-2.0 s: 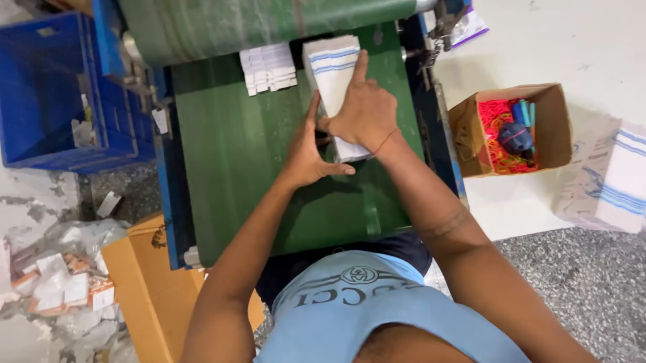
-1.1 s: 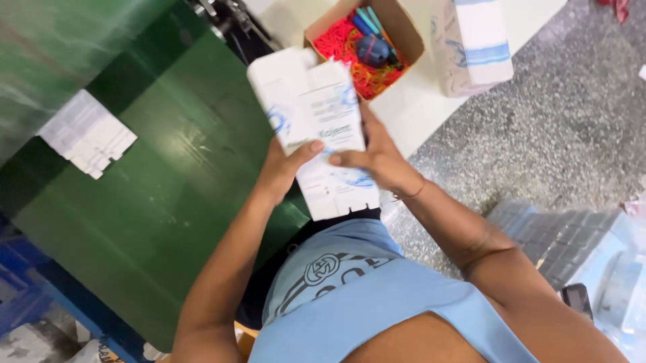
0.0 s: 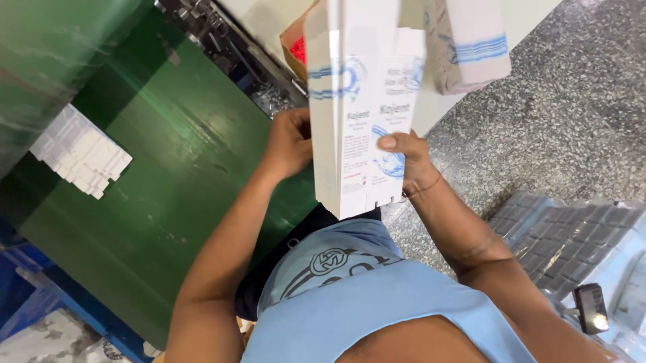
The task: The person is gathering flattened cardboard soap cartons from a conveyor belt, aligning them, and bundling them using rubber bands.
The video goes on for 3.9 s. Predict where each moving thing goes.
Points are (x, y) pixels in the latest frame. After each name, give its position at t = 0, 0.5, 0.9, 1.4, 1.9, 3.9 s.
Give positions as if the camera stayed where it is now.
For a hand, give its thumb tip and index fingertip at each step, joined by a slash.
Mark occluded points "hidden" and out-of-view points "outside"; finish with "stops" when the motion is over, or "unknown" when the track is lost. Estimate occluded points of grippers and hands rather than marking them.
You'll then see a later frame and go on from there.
stack of flattened white-and-blue soap cartons: (363, 109) (311, 107) (306, 135) (296, 135) (303, 98) (479, 38)
red rubber band: hidden hidden hidden (260, 95) (282, 68) hidden
left hand: (334, 132)/(335, 123) (284, 109)/(293, 102) (210, 112)/(217, 107) (265, 148)/(254, 130) (285, 190)/(260, 190) (368, 204)/(354, 207)
right hand: (384, 141)/(356, 110) (344, 131)/(308, 113) (339, 156)/(308, 118) (315, 155)/(297, 115) (322, 113)/(297, 103) (470, 39)/outside

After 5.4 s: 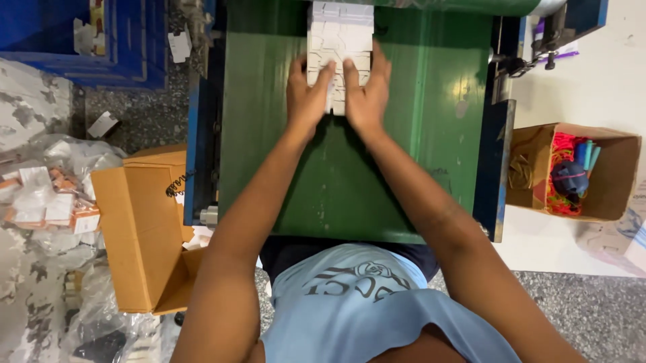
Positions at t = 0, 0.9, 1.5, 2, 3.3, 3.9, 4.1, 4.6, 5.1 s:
stack of flattened white-and-blue soap cartons: (340, 55) (336, 50) (332, 51) (330, 54) (335, 64) (365, 110) (363, 130) (383, 75) (405, 80)
left hand: (329, 63)/(313, 50) (335, 52)/(320, 29) (327, 61)/(304, 35) (327, 60)/(302, 40) (322, 20)/(312, 14) (352, 152)/(340, 92) (375, 193)/(373, 114) (393, 139)/(398, 62) (403, 101)/(403, 40)
right hand: (350, 61)/(373, 41) (346, 61)/(366, 27) (343, 68)/(354, 40) (340, 72)/(349, 45) (350, 77)/(361, 56) (353, 168)/(394, 100) (352, 232)/(383, 145) (372, 147)/(403, 70) (389, 132)/(426, 52)

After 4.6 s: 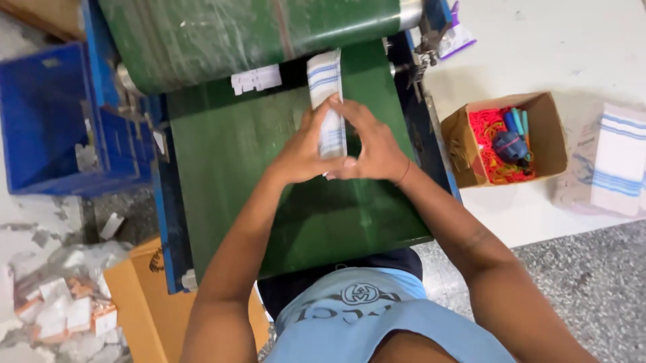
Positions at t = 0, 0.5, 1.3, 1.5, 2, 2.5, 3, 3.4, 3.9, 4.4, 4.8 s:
stack of flattened white-and-blue soap cartons: (328, 111) (347, 111) (375, 135) (374, 136) (375, 140) (375, 143) (375, 146) (374, 149) (373, 152) (373, 155) (372, 158)
left hand: (348, 169)/(331, 102) (346, 133)/(328, 82) (361, 140)/(360, 123) (361, 143)/(359, 125) (361, 148)/(360, 131) (361, 151)/(360, 134) (361, 155)/(360, 138) (362, 158)/(361, 142) (362, 161)/(360, 144) (362, 163)/(361, 146) (364, 168)/(360, 151)
right hand: (329, 183)/(333, 110) (339, 165)/(345, 91) (372, 152)/(382, 91) (373, 153)/(383, 92) (377, 157)/(387, 96) (376, 161)/(388, 100) (376, 164)/(387, 105) (376, 166)/(385, 107) (374, 170)/(385, 110) (374, 172)/(385, 113) (373, 177)/(384, 117)

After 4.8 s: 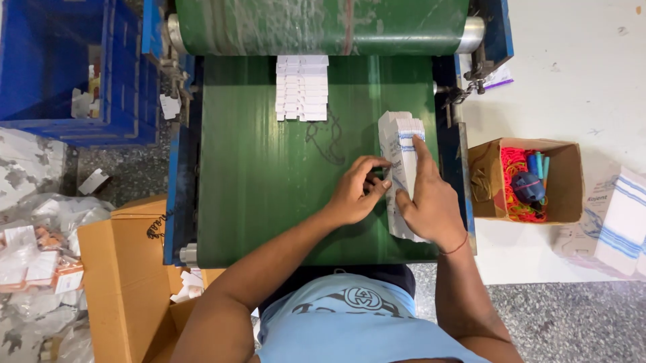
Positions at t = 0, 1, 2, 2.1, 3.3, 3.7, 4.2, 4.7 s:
stack of flattened white-and-blue soap cartons: (404, 174) (387, 104) (407, 116) (428, 125) (382, 115) (395, 121) (391, 124) (390, 126)
small batch of flattened soap cartons: (302, 89) (302, 82) (309, 98) (276, 144) hidden hidden hidden hidden
left hand: (389, 183)/(388, 165) (320, 121)/(267, 83) (294, 102)/(292, 93) (261, 161)/(251, 139) (389, 194)/(368, 110) (393, 195)/(379, 115) (391, 196)/(380, 118) (389, 194)/(379, 121)
right hand: (401, 193)/(423, 137) (381, 116)/(397, 60) (410, 126)/(426, 74) (437, 136)/(451, 81) (370, 153)/(409, 80) (390, 143)/(426, 82) stops

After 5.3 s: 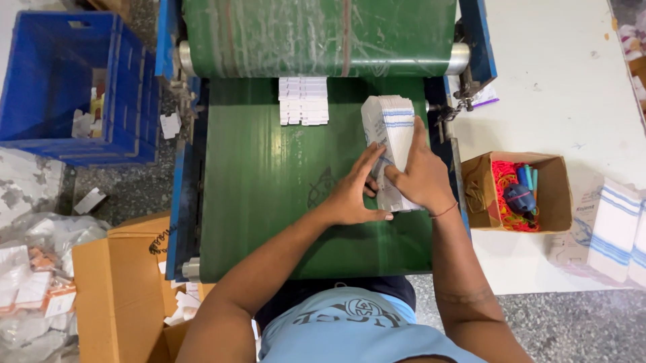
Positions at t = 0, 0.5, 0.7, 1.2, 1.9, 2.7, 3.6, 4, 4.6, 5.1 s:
stack of flattened white-and-blue soap cartons: (392, 151) (392, 152) (392, 153) (382, 152) (396, 135) (392, 144) (389, 151) (390, 152) (386, 144) (387, 138)
small batch of flattened soap cartons: (304, 101) (304, 101) (304, 101) (304, 101) (318, 109) (315, 111) (313, 113) (314, 111) (307, 112) (351, 155)
left hand: (390, 217)/(381, 146) (393, 217)/(382, 148) (391, 212)/(381, 150) (309, 132)/(290, 114) (329, 143)/(284, 103) (328, 149)/(284, 97) (322, 134)/(283, 105) (319, 132)/(284, 108) (292, 112)/(289, 104) (336, 204)/(330, 159)
right hand: (390, 168)/(422, 115) (392, 169)/(424, 117) (392, 171)/(425, 118) (385, 172)/(419, 118) (393, 150)/(424, 97) (391, 161)/(422, 107) (391, 169)/(422, 114) (391, 171)/(423, 117) (389, 160)/(418, 110) (377, 161)/(422, 110)

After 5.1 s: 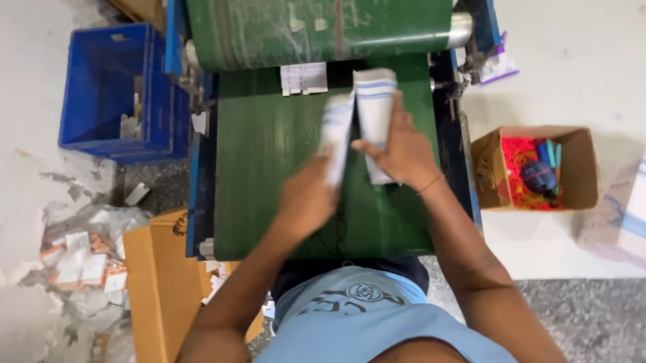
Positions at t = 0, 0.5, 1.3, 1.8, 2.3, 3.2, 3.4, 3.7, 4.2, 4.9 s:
stack of flattened white-and-blue soap cartons: (378, 123) (370, 133) (382, 124) (380, 127) (383, 131) (378, 115) (377, 114) (378, 114) (414, 220) (570, 277)
small batch of flattened soap cartons: (304, 79) (304, 79) (304, 79) (304, 79) (282, 125) hidden hidden hidden hidden hidden
left hand: (327, 189)/(320, 145) (365, 188)/(362, 119) (379, 189)/(364, 126) (282, 94)/(283, 97) (257, 139)/(262, 138) (373, 177)/(367, 100) (378, 182)/(358, 95) (377, 180)/(354, 112) (411, 230)/(402, 197) (505, 171)/(506, 173)
right hand: (367, 146)/(413, 94) (371, 190)/(379, 122) (375, 142)/(418, 86) (373, 143)/(415, 87) (376, 151)/(420, 92) (377, 177)/(385, 109) (361, 157)/(394, 77) (373, 138)/(418, 80) (417, 241)/(411, 212) (553, 305)/(551, 275)

